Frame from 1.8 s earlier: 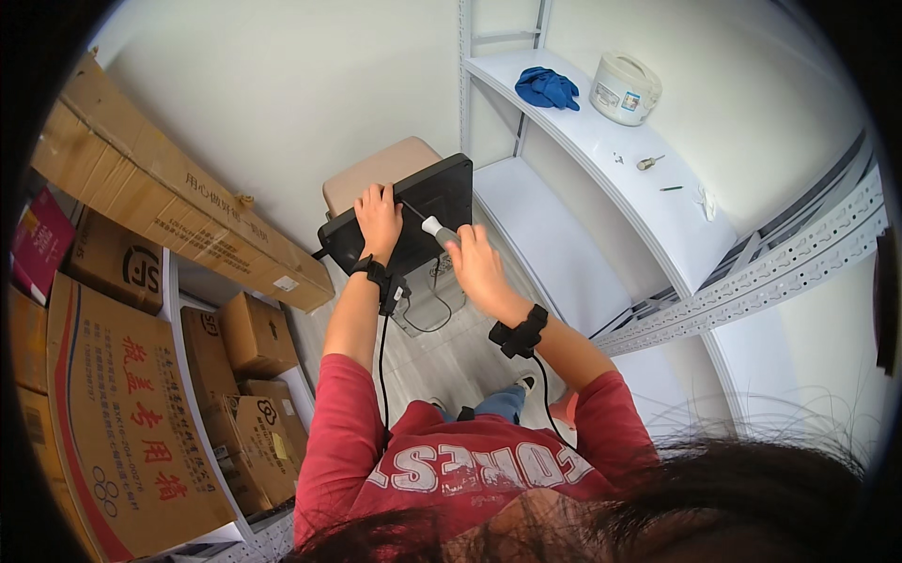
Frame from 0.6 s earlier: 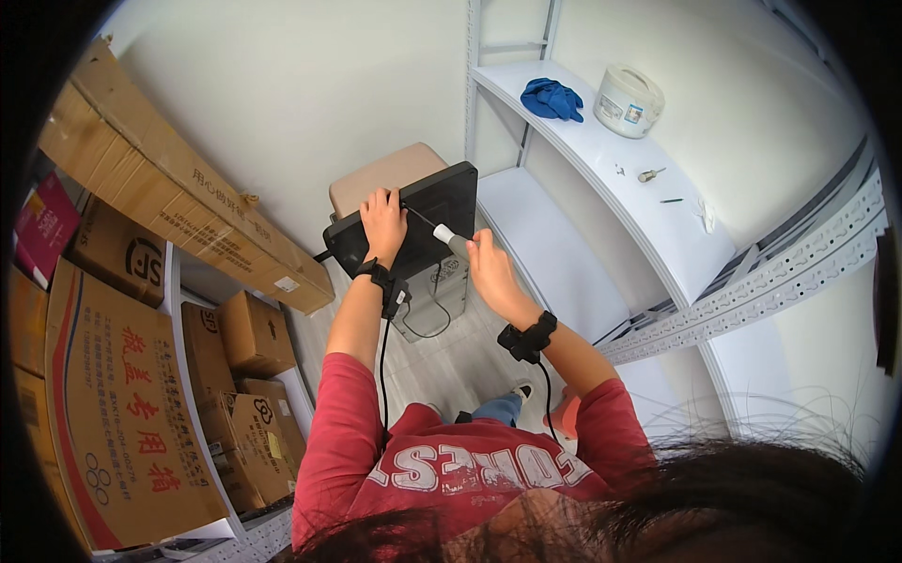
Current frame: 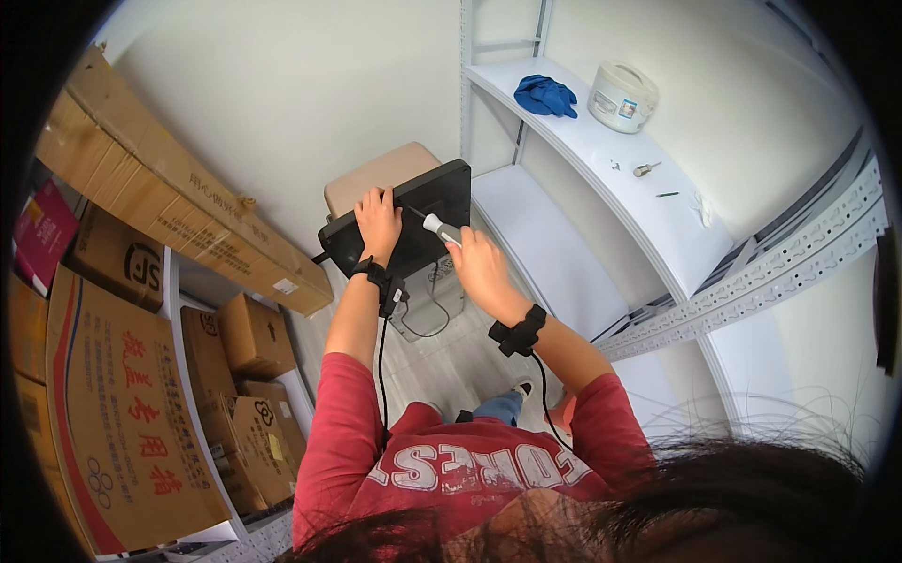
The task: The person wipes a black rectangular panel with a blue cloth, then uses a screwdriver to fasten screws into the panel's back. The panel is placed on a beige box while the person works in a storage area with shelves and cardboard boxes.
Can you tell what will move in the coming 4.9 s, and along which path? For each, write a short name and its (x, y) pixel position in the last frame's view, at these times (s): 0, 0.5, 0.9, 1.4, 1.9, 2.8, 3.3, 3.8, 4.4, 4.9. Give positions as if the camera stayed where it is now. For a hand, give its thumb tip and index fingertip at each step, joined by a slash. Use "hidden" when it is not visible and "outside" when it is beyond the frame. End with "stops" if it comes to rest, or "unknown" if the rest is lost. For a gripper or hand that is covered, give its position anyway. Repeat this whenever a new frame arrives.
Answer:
gray and white screwdriver: (438, 228) (433, 229) (423, 217) (416, 212) (424, 216) (431, 211) (428, 213) stops
right hand: (453, 254)/(462, 236) (436, 253)/(457, 234) (436, 243)/(428, 219) (420, 236)/(426, 214) (420, 242)/(440, 216) (442, 233)/(450, 213) (433, 233)/(457, 230) (439, 246)/(445, 216) (439, 240)/(453, 218) (441, 249)/(451, 227)

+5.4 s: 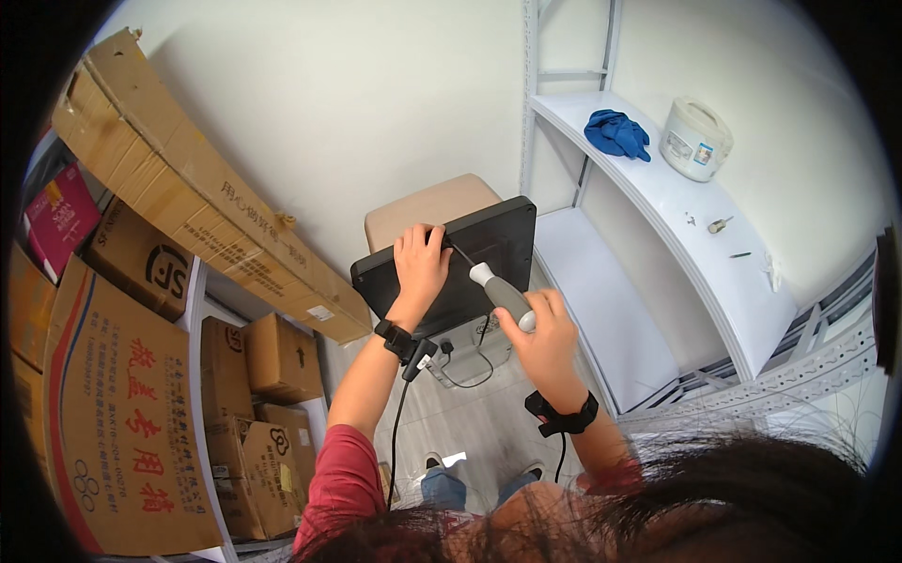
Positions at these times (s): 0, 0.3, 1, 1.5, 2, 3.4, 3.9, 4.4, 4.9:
right hand: (504, 311)/(522, 286) (509, 318)/(516, 293) (515, 317)/(534, 292) (511, 318)/(529, 299) (513, 313)/(530, 292) (504, 327)/(518, 302) (495, 315)/(504, 294) (478, 306)/(504, 298) (500, 323)/(518, 293)

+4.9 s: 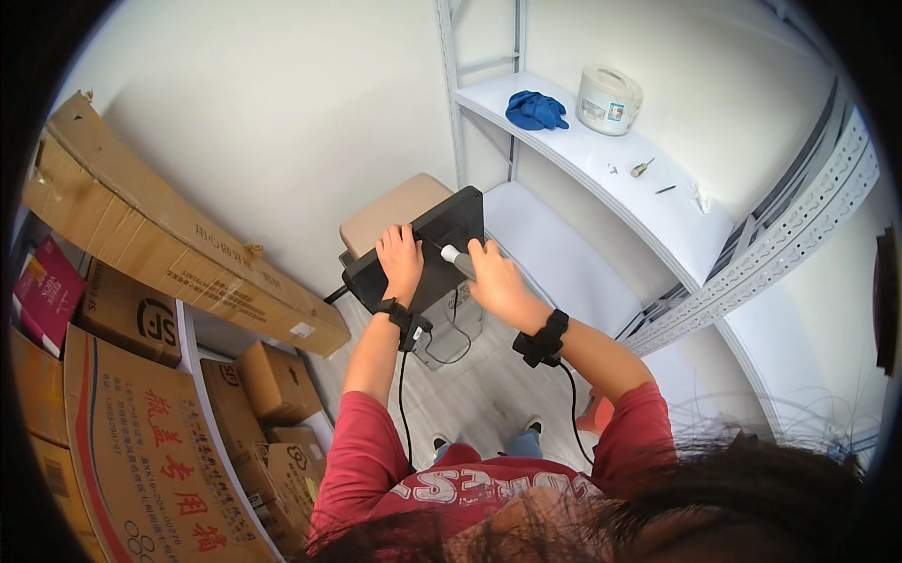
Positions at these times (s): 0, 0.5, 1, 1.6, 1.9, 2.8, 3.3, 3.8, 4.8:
gray and white screwdriver: (455, 258) (452, 250) (457, 251) (459, 259) (458, 255) (459, 256) (475, 243) (496, 268) (580, 369)
left hand: (418, 242)/(409, 227) (416, 239)/(408, 224) (417, 240)/(408, 223) (420, 243)/(413, 228) (419, 243)/(411, 227) (418, 243)/(410, 226) (417, 241)/(409, 226) (417, 242)/(409, 228) (515, 346)/(511, 346)
right hand: (469, 284)/(478, 257) (469, 273)/(472, 255) (465, 269)/(484, 261) (465, 266)/(488, 273) (471, 277)/(491, 262) (469, 276)/(484, 255) (482, 254)/(507, 266) (501, 279)/(526, 285) (580, 373)/(588, 376)

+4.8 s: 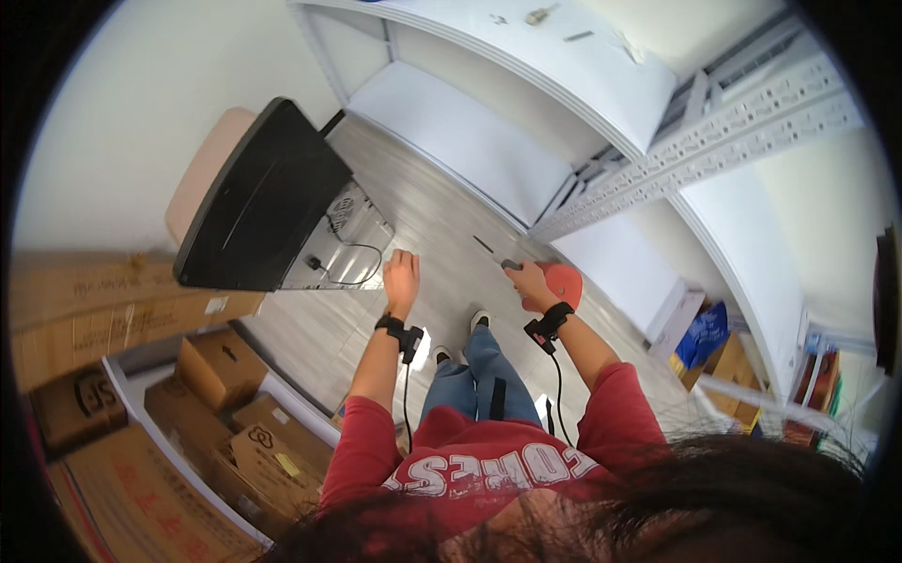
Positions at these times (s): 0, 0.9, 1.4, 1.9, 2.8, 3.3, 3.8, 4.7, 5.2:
gray and white screwdriver: (503, 262) (528, 323) (511, 305) (509, 284) (493, 307) (449, 301) (385, 301) (353, 315) (343, 311)
small screw: hidden hidden (502, 319) (489, 311) (413, 268) (362, 268) (317, 282) (302, 292) (277, 290)
left hand: (416, 257)/(411, 257) (507, 319)/(506, 315) (502, 323)/(504, 318) (495, 282)/(494, 281) (409, 274)/(407, 263) (363, 272)/(361, 262) (328, 293)/(311, 282) (313, 303)/(297, 300) (289, 300)/(276, 300)
right hand: (504, 267)/(516, 268) (526, 334)/(533, 328) (511, 315)/(516, 309) (508, 297)/(513, 289) (508, 330)/(508, 306) (468, 325)/(467, 303) (409, 321)/(406, 301) (365, 335)/(364, 311) (357, 331)/(353, 304)

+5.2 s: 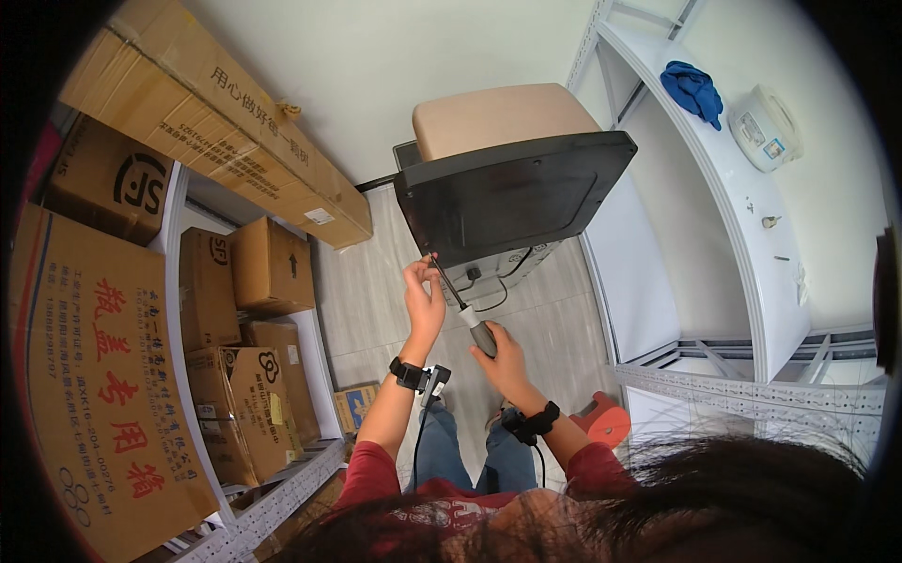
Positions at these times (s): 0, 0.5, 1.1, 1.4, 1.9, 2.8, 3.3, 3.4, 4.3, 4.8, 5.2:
gray and white screwdriver: (474, 322) (470, 313) (453, 307) (448, 303) (449, 292) (455, 295) (451, 294) (449, 295) (464, 299) stops
left hand: (433, 274)/(423, 265) (431, 266)/(413, 254) (432, 241)/(417, 228) (432, 241)/(417, 227) (432, 238)/(416, 223) (439, 239)/(415, 225) stops
right hand: (473, 348)/(487, 323) (470, 339)/(485, 315) (457, 344)/(473, 317) (451, 340)/(463, 315) (449, 325)/(478, 304) (459, 329)/(479, 308) (450, 330)/(477, 314) (449, 329)/(476, 318) (470, 330)/(490, 325) (467, 335)/(485, 313) (463, 335)/(484, 315)

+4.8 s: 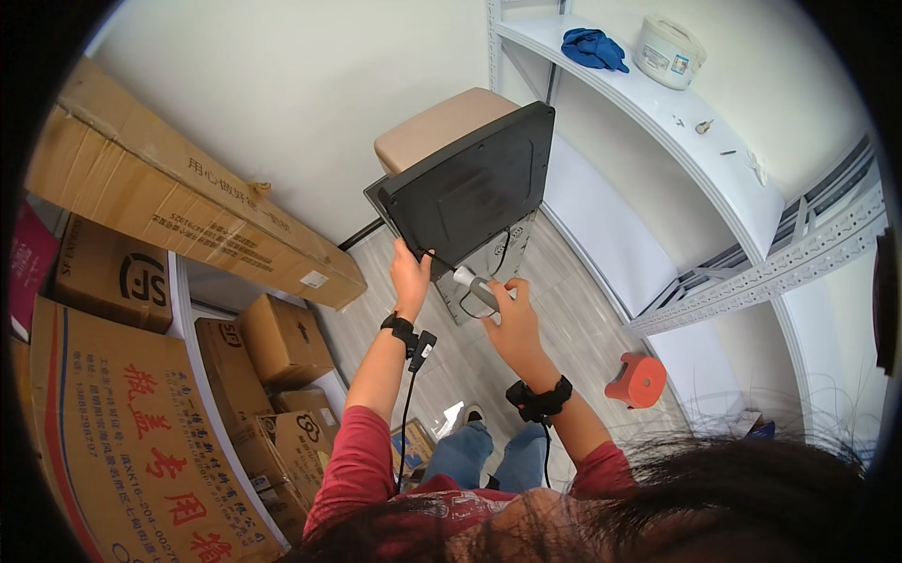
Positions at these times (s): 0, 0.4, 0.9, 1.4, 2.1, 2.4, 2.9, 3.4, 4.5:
gray and white screwdriver: (471, 281) (466, 285) (462, 287) (462, 287) (464, 285) (466, 288) (460, 280) (453, 282) (462, 280)
left hand: (430, 252)/(407, 241) (431, 253)/(407, 244) (432, 251)/(408, 241) (432, 251)/(407, 240) (443, 276)/(429, 252) (457, 285)/(465, 267) (435, 255)/(397, 236) (436, 244)/(407, 238) (436, 242)/(408, 239)
right hand: (483, 309)/(492, 285) (480, 314)/(491, 290) (467, 312)/(485, 297) (466, 311)/(483, 293) (468, 299)/(484, 299) (472, 309)/(481, 289) (491, 315)/(478, 289) (463, 315)/(471, 288) (478, 307)/(501, 297)

